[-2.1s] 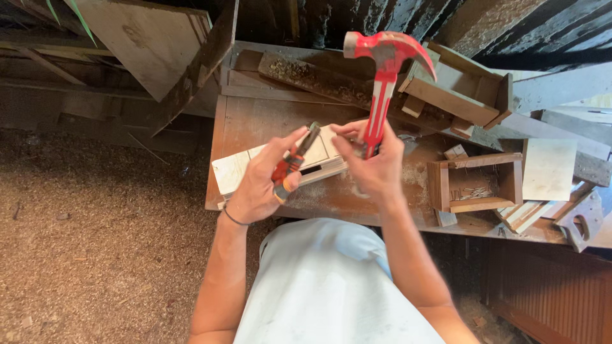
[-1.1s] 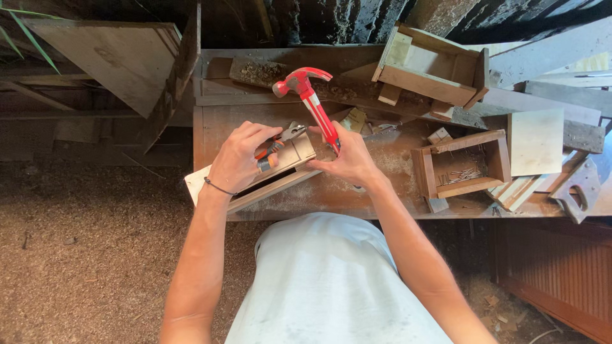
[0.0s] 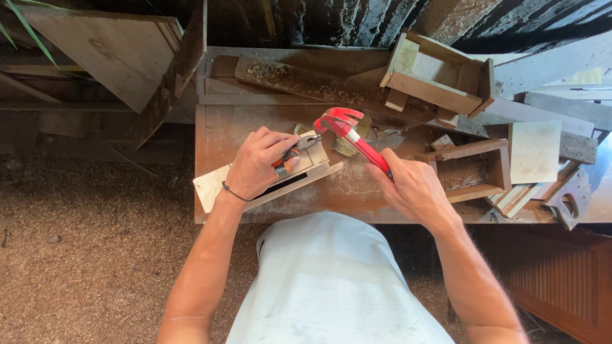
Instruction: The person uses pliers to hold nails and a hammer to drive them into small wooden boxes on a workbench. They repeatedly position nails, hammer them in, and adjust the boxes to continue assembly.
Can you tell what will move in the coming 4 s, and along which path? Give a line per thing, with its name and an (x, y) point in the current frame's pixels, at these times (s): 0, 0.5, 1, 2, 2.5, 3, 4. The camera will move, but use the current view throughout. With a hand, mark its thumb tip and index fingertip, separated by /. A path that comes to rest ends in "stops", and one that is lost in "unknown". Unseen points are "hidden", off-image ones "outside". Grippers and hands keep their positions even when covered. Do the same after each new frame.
red claw hammer: (352, 136) (353, 133) (347, 136) (349, 138) (343, 141) (352, 143) (316, 107)
right hand: (369, 168)/(384, 169) (370, 167)/(386, 170) (369, 168)/(386, 169) (369, 171)/(381, 167) (358, 172)/(371, 171) (366, 175)/(379, 173) (312, 176)/(313, 129)

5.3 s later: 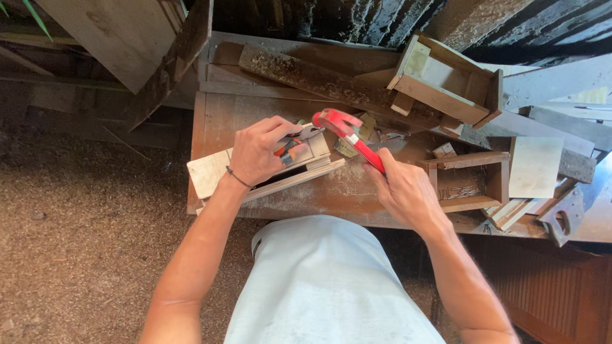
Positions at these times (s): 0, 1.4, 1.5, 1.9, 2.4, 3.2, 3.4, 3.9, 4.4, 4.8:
red claw hammer: (351, 138) (380, 131) (359, 140) (346, 143) (389, 123) (353, 133) (385, 132) (366, 126) (345, 137) (332, 106)
left hand: (303, 145)/(297, 131) (302, 145)/(295, 135) (302, 145)/(294, 136) (302, 144)/(295, 134) (303, 146)/(295, 135) (303, 147)/(295, 135) (303, 147)/(296, 135) (302, 147)/(295, 136) (299, 156)/(294, 136) (269, 145)/(275, 139)
right hand: (366, 168)/(379, 165) (375, 168)/(381, 166) (371, 170)/(379, 168) (365, 174)/(376, 173) (374, 161)/(384, 158) (370, 170)/(380, 171) (372, 161)/(383, 162) (370, 165)/(381, 167) (348, 172)/(359, 172) (320, 150)/(343, 151)

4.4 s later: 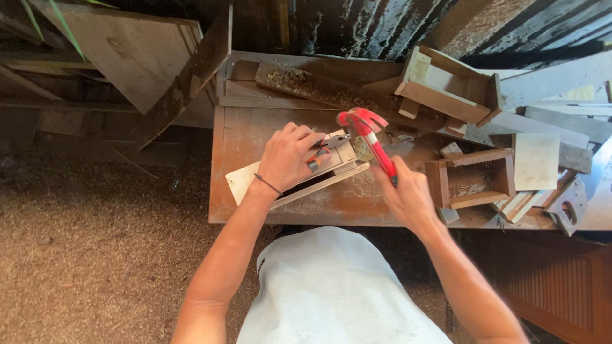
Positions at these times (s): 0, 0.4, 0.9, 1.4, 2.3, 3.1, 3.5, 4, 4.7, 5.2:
red claw hammer: (369, 138) (355, 111) (348, 113) (371, 122) (396, 126) (389, 128) (412, 132) (385, 120) (423, 124) (390, 126)
orange and grey handled pliers: (320, 150) (316, 147) (323, 148) (300, 153) stops
left hand: (328, 157)/(323, 139) (297, 149)/(303, 143) (341, 173)/(317, 130) (313, 163)/(301, 138) (339, 167)/(305, 143) stops
right hand: (374, 170)/(384, 170) (344, 152)/(366, 152) (342, 150)/(358, 150) (380, 157)/(384, 162) (397, 159)/(406, 159) (397, 163)/(408, 163) (398, 159)/(409, 159) (395, 158)/(403, 158) (404, 156)/(414, 156) (399, 160)/(408, 162)

